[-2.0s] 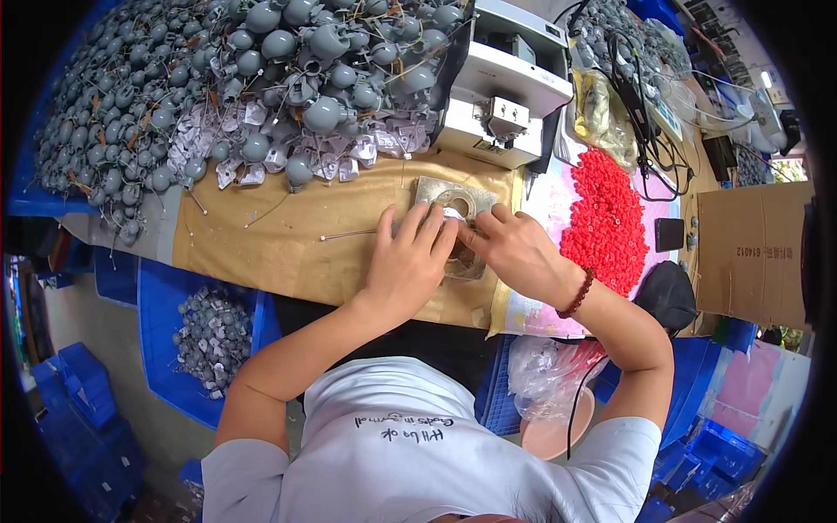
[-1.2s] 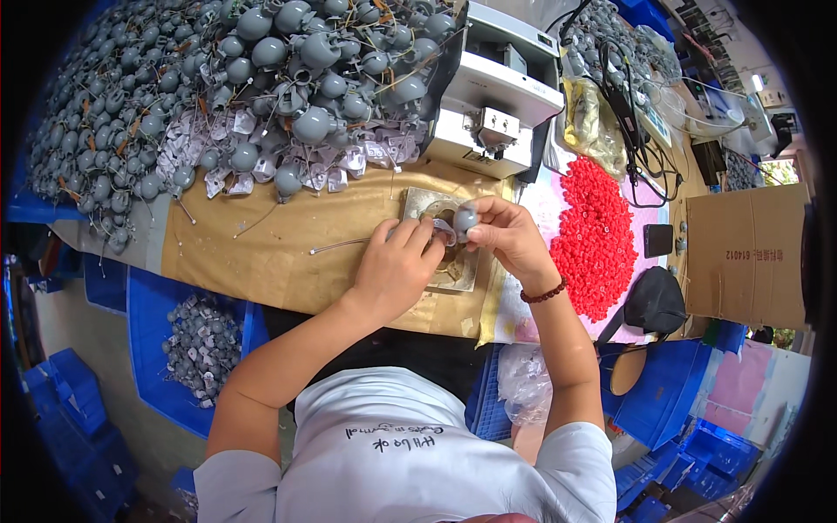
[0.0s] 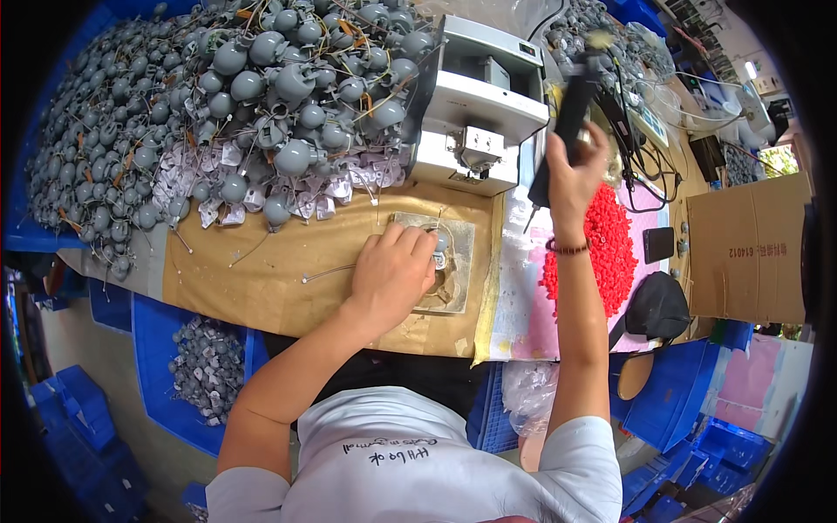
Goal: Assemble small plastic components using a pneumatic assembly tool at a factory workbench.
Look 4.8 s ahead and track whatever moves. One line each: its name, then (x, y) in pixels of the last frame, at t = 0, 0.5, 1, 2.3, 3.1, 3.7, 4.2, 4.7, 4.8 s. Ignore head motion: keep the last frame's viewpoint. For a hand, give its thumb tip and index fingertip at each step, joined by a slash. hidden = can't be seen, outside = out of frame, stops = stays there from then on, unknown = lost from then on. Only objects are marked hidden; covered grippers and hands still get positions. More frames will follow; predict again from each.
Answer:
black powered screwdriver: (562, 137) (569, 70) (554, 166) (548, 239) (520, 173) stops
gray plastic ball component with wire: (438, 243) (438, 242) (435, 247) hidden (438, 248) (349, 302) hidden hidden hidden
left hand: (426, 267)/(432, 242) (427, 268)/(432, 243) (430, 266)/(427, 248) (427, 264)/(429, 247) (427, 268)/(431, 242) (335, 321)/(341, 302) (312, 227)/(310, 213) (327, 221)/(327, 205) (329, 225)/(329, 210)
right hand: (547, 134)/(575, 121) (495, 77)/(528, 56) (449, 203)/(485, 168) (434, 248)/(479, 189) (515, 198)/(526, 176) (447, 247)/(439, 243) (535, 250)/(533, 244) (559, 223)/(556, 217) (558, 222)/(554, 215)

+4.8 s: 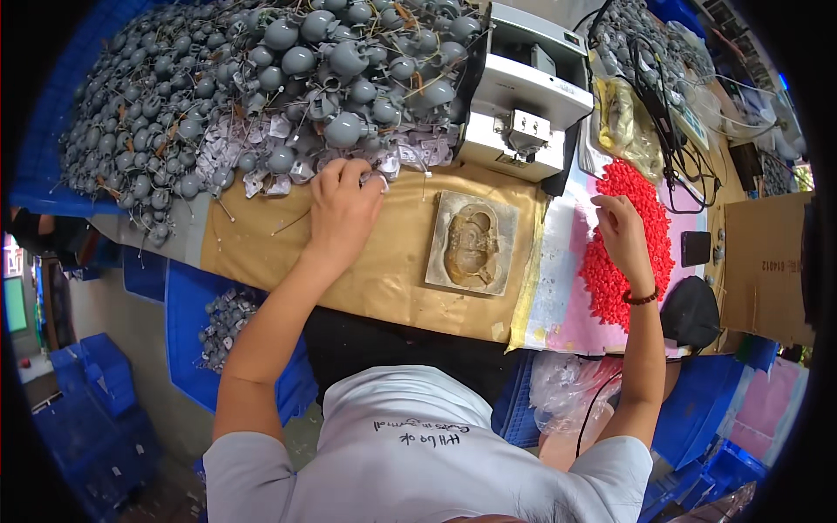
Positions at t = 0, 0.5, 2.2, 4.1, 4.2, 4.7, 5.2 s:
gray plastic ball component with wire: hidden hidden (374, 200) (407, 146) (418, 137) (409, 164) (416, 273)
small white plastic plate: hidden (403, 188) (473, 236) stops
tiny red plastic piece: hidden (542, 227) (472, 236) stops
left hand: (376, 199)/(377, 184) (385, 199)/(391, 180) (379, 178)/(378, 174) (352, 169)/(353, 170) (350, 169)/(348, 173) (364, 138)/(359, 144) (461, 210)/(463, 214)
right hand: (600, 215)/(597, 208) (544, 235)/(541, 227) (498, 230)/(500, 208) (399, 165)/(401, 115) (408, 158)/(411, 110) (401, 179)/(408, 149) (474, 223)/(472, 195)

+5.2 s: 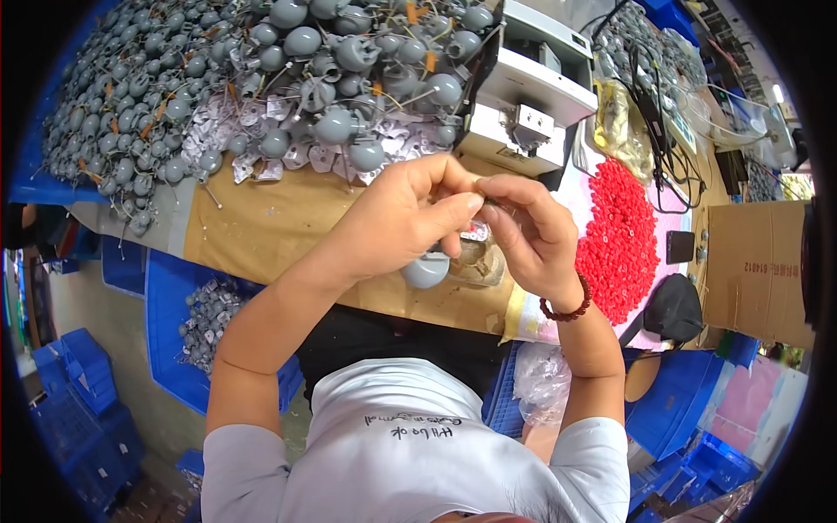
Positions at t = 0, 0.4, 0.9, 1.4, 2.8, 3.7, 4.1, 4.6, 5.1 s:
black powered screwdriver: (560, 160) (560, 160) (560, 160) (560, 160) (560, 160) (560, 160) (585, 142) (612, 76) (605, 152)
gray plastic ball component with wire: (425, 265) (438, 270) (443, 269) (447, 268) (534, 201) (483, 215) stops
left hand: (474, 202)/(474, 207) (453, 279)/(456, 254) (452, 281)/(458, 259) (451, 276)/(458, 252) (456, 251)/(474, 230) (470, 238)/(479, 212) stops
right hand: (484, 216)/(483, 187) (489, 246)/(480, 234) (490, 255)/(474, 231) (481, 263)/(479, 244) (528, 217)/(538, 198) (539, 181)/(547, 161) (576, 134)/(594, 126) (562, 62)/(585, 58) (512, 172)/(537, 155)

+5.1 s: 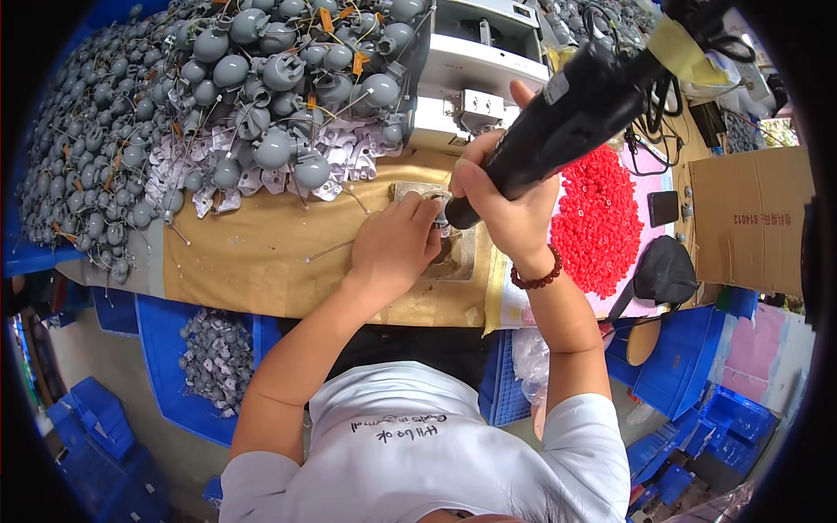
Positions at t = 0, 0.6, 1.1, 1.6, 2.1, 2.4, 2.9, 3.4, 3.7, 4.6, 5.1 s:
black powered screwdriver: (556, 127) (546, 184) (541, 157) (523, 147) stops
gray plastic ball component with wire: (438, 209) hidden hidden (446, 221) (333, 305) hidden hidden hidden hidden hidden hidden
gray plastic ball component with wire: hidden hidden hidden hidden hidden hidden hidden hidden hidden (286, 30) (384, 323)
small white plastic plate: hidden hidden hidden hidden hidden hidden hidden (435, 243) (433, 227) stops
left hand: (435, 234)/(434, 211) (435, 233)/(432, 216) (429, 234)/(428, 211) (432, 242)/(437, 218) (319, 312)/(325, 285) (304, 265)/(303, 239) (372, 177)/(383, 153) (429, 256)/(441, 231) (434, 243)/(441, 219) outside (437, 274)/(462, 244)
right hand: (455, 165)/(479, 143) (437, 213)/(484, 134) (461, 190)/(503, 116) (467, 213)/(470, 190) (576, 272)/(583, 238) (660, 513)/(679, 522) (649, 354)/(657, 340) (568, 188)/(562, 183) (558, 186)/(558, 179) (444, 237)/(440, 229) (480, 227)/(481, 191)

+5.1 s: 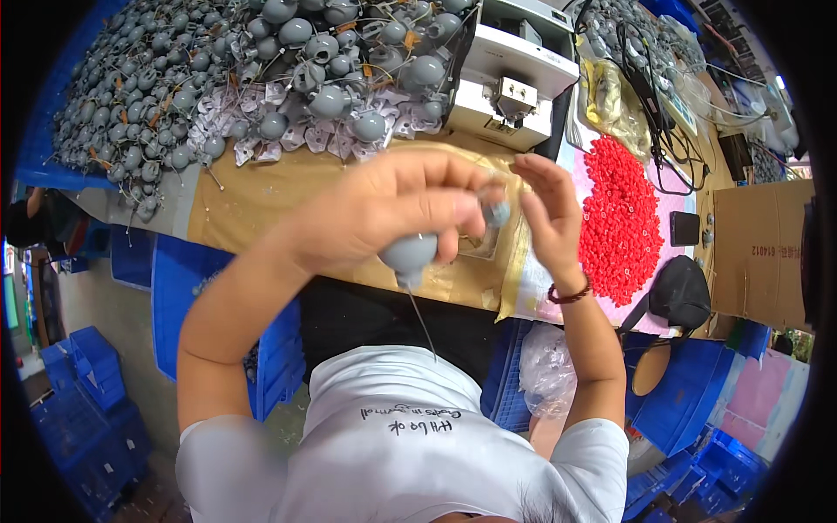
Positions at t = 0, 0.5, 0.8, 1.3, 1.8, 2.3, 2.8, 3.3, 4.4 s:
black powered screwdriver: (555, 133) (555, 133) (555, 133) (555, 133) (555, 133) (555, 133) (555, 133) (557, 142) (587, 110)
gray plastic ball component with wire: (408, 250) (424, 237) (451, 228) (492, 214) (528, 202) (482, 184) (474, 185) stops
left hand: (465, 200)/(490, 192) (441, 239)/(444, 218) (451, 243)/(454, 227) (442, 230)/(465, 200) (443, 225)/(464, 201) (445, 223)/(461, 203) (457, 212)/(470, 185) stops
right hand: (507, 202)/(511, 168) (479, 219)/(471, 203) (479, 225)/(467, 203) (514, 218)/(495, 199) (516, 208)/(523, 192) (485, 185)/(485, 180) (466, 195)/(487, 178) (551, 108)/(566, 104) (496, 128)/(529, 101)

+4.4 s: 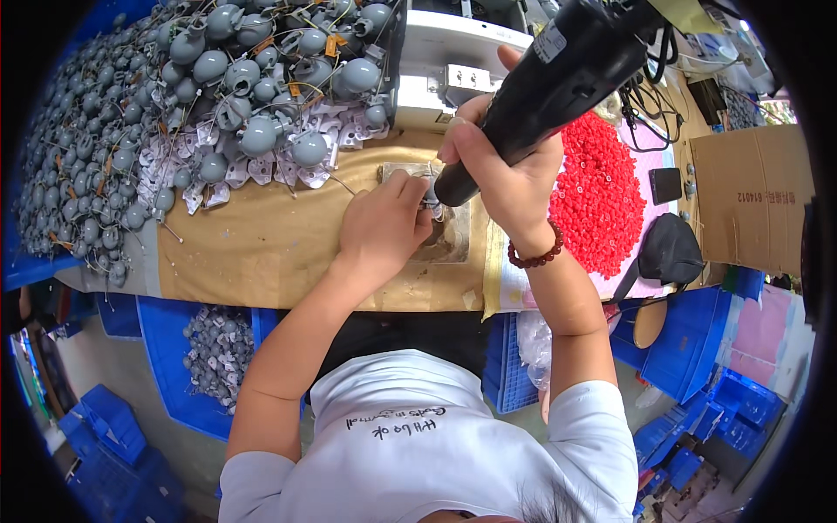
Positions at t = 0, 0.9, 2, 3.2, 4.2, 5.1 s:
black powered screwdriver: (549, 92) (518, 138) (513, 117) stops
small white plastic plate: hidden hidden hidden (318, 187) (431, 208) (427, 206)
left hand: (424, 215)/(422, 188) (426, 220)/(418, 197) (423, 223)/(427, 198) (310, 205)/(319, 190) (421, 219)/(429, 194) (242, 16)/outside
right hand: (442, 132)/(478, 92) (422, 190)/(450, 111) (464, 180)/(466, 159) (555, 241)/(551, 229) (447, 220)/(450, 213) (448, 214)/(450, 183)

